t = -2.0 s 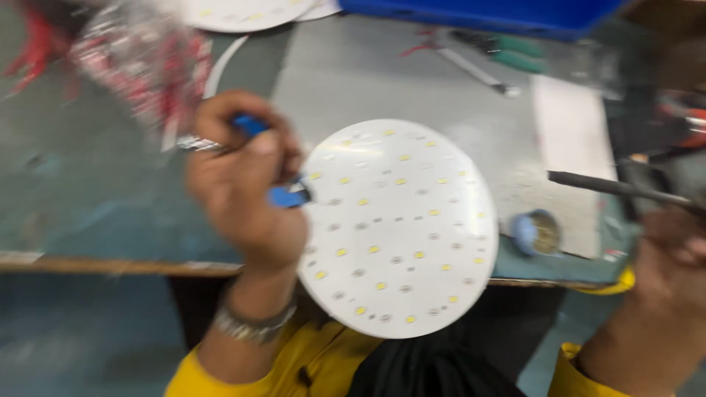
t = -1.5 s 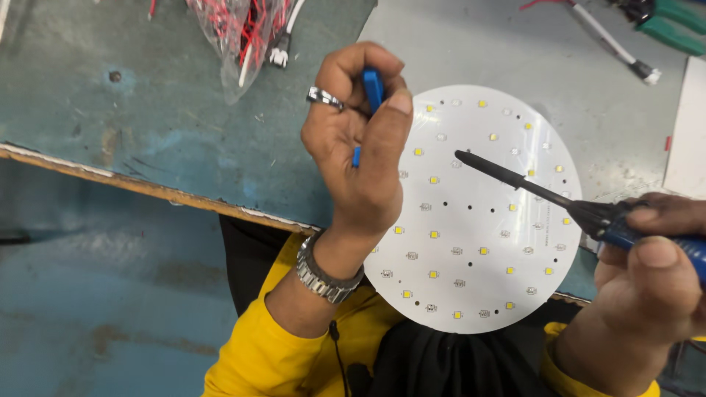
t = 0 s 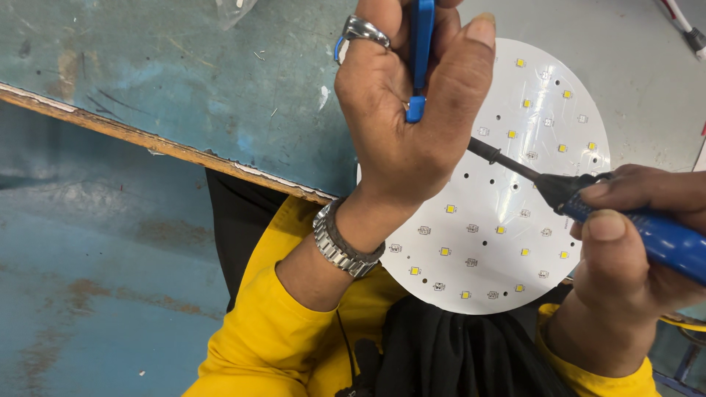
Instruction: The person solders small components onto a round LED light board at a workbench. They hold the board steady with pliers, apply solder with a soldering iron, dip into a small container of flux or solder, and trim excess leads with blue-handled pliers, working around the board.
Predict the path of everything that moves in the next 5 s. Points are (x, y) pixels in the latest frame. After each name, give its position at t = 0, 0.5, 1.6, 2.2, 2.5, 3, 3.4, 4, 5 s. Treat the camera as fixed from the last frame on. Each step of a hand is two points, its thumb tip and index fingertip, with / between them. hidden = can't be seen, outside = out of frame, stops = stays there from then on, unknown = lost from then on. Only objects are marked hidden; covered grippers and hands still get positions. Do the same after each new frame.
blue-handled cutting pliers: (420, 68) (422, 70) (422, 68) (421, 69) (420, 70) (420, 68) (420, 68) (419, 68) (394, 100)
dark blue-handled soldering iron: (582, 203) (573, 207) (566, 202) (558, 201) (549, 199) (570, 195) (558, 189) (559, 185) (651, 370)
left hand: (484, 34)/(462, 36) (485, 32)/(463, 39) (487, 28)/(458, 53) (488, 27)/(455, 56) (486, 27)/(444, 76) (491, 25)/(442, 79) (489, 27)/(444, 79) (487, 22)/(439, 81) (419, 68)/(412, 61)
right hand: (601, 214)/(612, 207) (575, 209)/(597, 213) (562, 204)/(586, 202) (551, 205)/(577, 204) (545, 201)/(566, 198) (583, 194)/(594, 193) (568, 188)/(584, 197) (570, 183)/(581, 191) (621, 370)/(654, 370)

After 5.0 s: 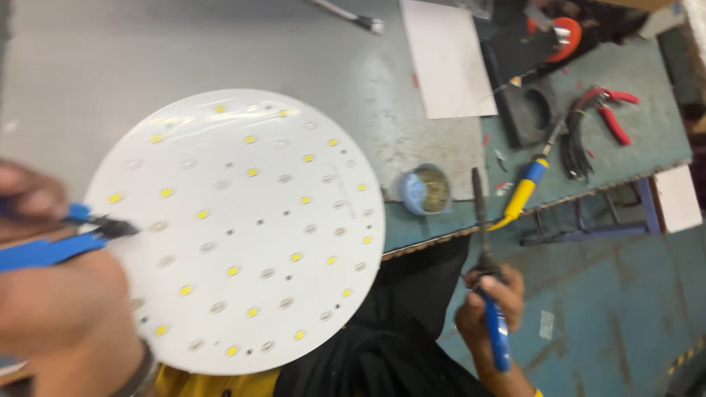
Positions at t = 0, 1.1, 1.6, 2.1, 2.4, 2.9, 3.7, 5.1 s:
blue-handled cutting pliers: (50, 232) outside outside outside outside outside outside outside
dark blue-handled soldering iron: (489, 281) (280, 220) (242, 221) (247, 221) (235, 231) (252, 221) (274, 197) (255, 204)
left hand: (55, 189)/(46, 185) outside outside outside/(2, 202) outside outside/(4, 209) outside outside
right hand: (472, 295)/(491, 280) (271, 212)/(306, 201) (226, 217)/(265, 203) (229, 215)/(270, 204) (214, 221)/(251, 212) (234, 210)/(266, 202) (270, 179)/(289, 180) (246, 183)/(267, 183)

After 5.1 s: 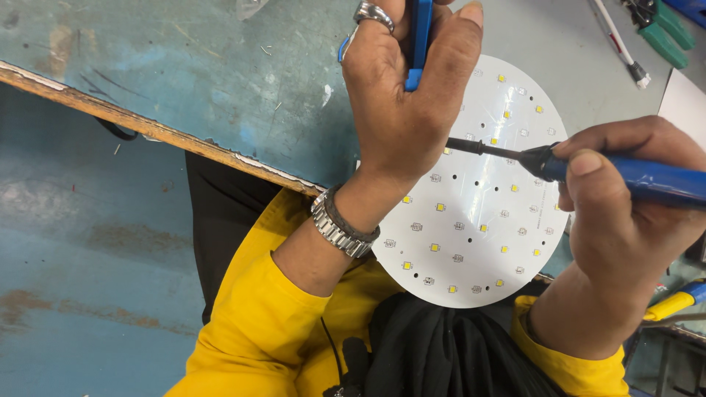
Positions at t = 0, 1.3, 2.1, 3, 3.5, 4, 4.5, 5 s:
blue-handled cutting pliers: (418, 50) (419, 49) (371, 80) (433, 89) (590, 127) (577, 141) (567, 152) (499, 130)
dark blue-handled soldering iron: (563, 168) (547, 191) outside hidden hidden hidden hidden hidden
left hand: (473, 15)/(451, 42) (471, 15)/(449, 42) (377, 50)/(376, 43) (441, 41)/outside (635, 167)/(660, 139) (663, 232)/(630, 178) (397, 146)/(409, 120) (390, 161)/(396, 131)
right hand: (589, 149)/(581, 158) (578, 177)/(571, 180) outside outside (633, 257)/(688, 187) (549, 204)/(597, 178) (546, 203)/(682, 46) (483, 175)/(585, 58)

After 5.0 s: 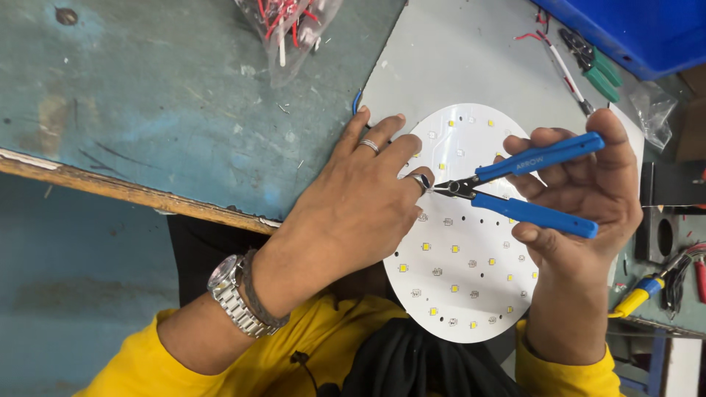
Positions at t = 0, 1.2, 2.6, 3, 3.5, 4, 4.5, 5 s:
blue-handled cutting pliers: (524, 184) (508, 188) (529, 202) (557, 204) (622, 273) (691, 342) (688, 319) (382, 281)
left hand: (413, 210)/(415, 181) (407, 210)/(414, 179) (404, 190)/(405, 180) (379, 181)/(396, 168) (506, 250)/(532, 221) (649, 382)/outside (633, 354)/(690, 323) (371, 320)/(373, 259)
right hand: (520, 229)/(591, 122) (501, 226)/(571, 132) (508, 257)/(602, 126) (546, 256)/(650, 132) (617, 329)/outside (636, 350)/outside (674, 376)/outside outside

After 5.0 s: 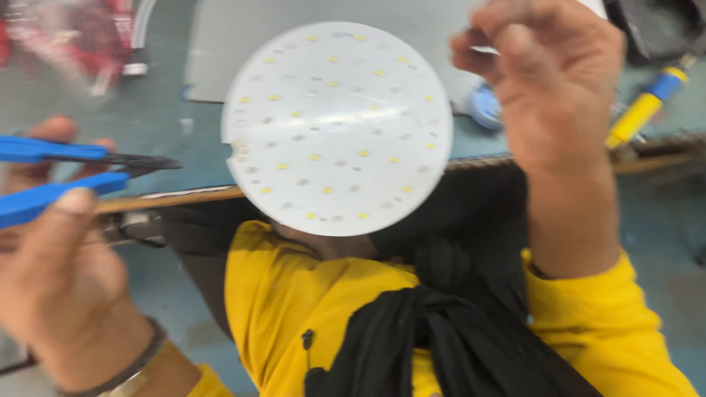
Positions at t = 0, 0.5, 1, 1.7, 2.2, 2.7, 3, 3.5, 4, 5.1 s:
blue-handled cutting pliers: (72, 174) (46, 197) (43, 200) (73, 200) (75, 198) (77, 196) (74, 197) (68, 198) (144, 138) (276, 57)
left hand: (93, 203)/(18, 157) (88, 212)/outside (93, 208)/outside (120, 212)/(14, 187) (127, 209)/(20, 186) (129, 208)/(31, 187) (124, 210)/(41, 190) (119, 210)/(21, 193) (186, 166)/(70, 102) (309, 98)/outside
right hand: (504, 42)/(495, 30) (290, 96)/(266, 100) (297, 102)/(254, 119) (353, 74)/(314, 91) (358, 78)/(317, 93) (358, 82)/(316, 94) (344, 78)/(315, 92) (346, 69)/(316, 78) (398, 108)/(371, 89) (586, 175)/(583, 175)

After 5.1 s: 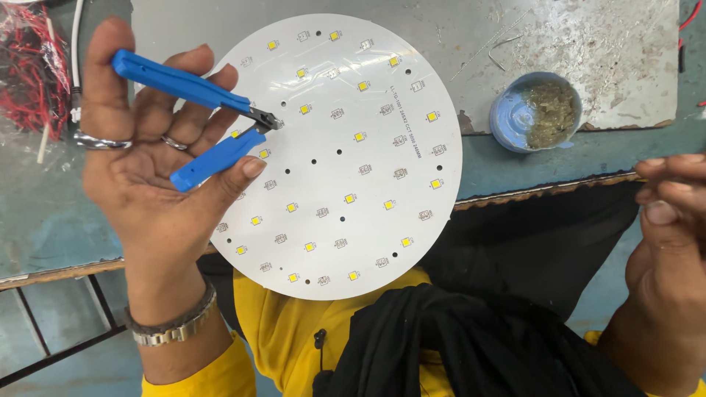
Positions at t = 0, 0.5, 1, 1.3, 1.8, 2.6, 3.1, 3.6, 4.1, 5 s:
blue-handled cutting pliers: (204, 118) (208, 116) (210, 116) (212, 114) (160, 145) outside outside outside (266, 379) (284, 373)
tiny LED chip: (279, 125) (279, 125) (279, 125) (281, 125) (269, 133) (360, 358) (374, 327) (364, 315) (406, 234) (396, 230)
left hand: (261, 158)/(124, 50) (266, 158)/(130, 50) (264, 159)/(140, 52) (263, 149)/(143, 49) (233, 180)/(59, 83) outside/(23, 278) outside/(78, 298) outside/(20, 262) outside/(193, 305) outside/(222, 299)
right hand: (662, 207)/(656, 208) (652, 207)/(656, 210) (653, 205)/(656, 204) (646, 210)/(651, 211) (629, 212)/(641, 214) (391, 255)/(360, 249) (368, 339)/(356, 337) (364, 343)/(352, 341) (407, 270)/(412, 268) (386, 267)/(399, 263)

